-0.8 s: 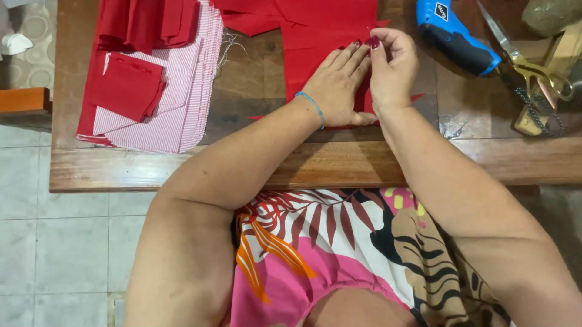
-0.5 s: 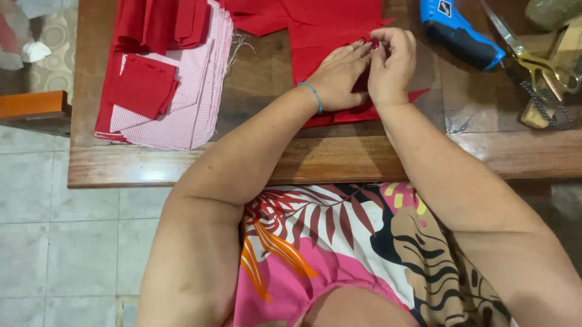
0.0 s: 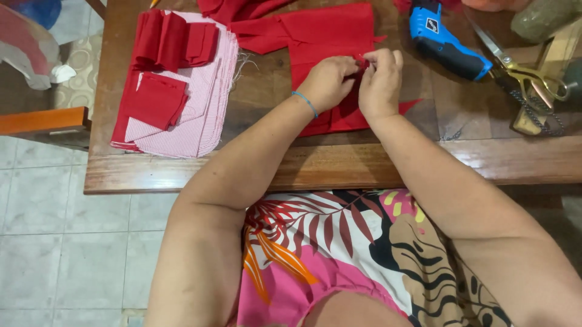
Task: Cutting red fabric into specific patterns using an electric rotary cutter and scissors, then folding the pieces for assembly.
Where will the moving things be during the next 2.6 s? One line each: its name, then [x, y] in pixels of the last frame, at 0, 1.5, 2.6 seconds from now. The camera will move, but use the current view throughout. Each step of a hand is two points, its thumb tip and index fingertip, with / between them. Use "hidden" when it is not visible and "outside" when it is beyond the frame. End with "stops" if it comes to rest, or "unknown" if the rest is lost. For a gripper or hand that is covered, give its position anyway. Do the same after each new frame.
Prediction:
large red fabric piece: [326, 59] [330, 80] [331, 79]
left hand: [350, 80]/[359, 72] [346, 59]/[350, 53] [349, 60]/[349, 53]
right hand: [377, 69]/[367, 59] [371, 77]/[362, 70] [368, 74]/[358, 67]

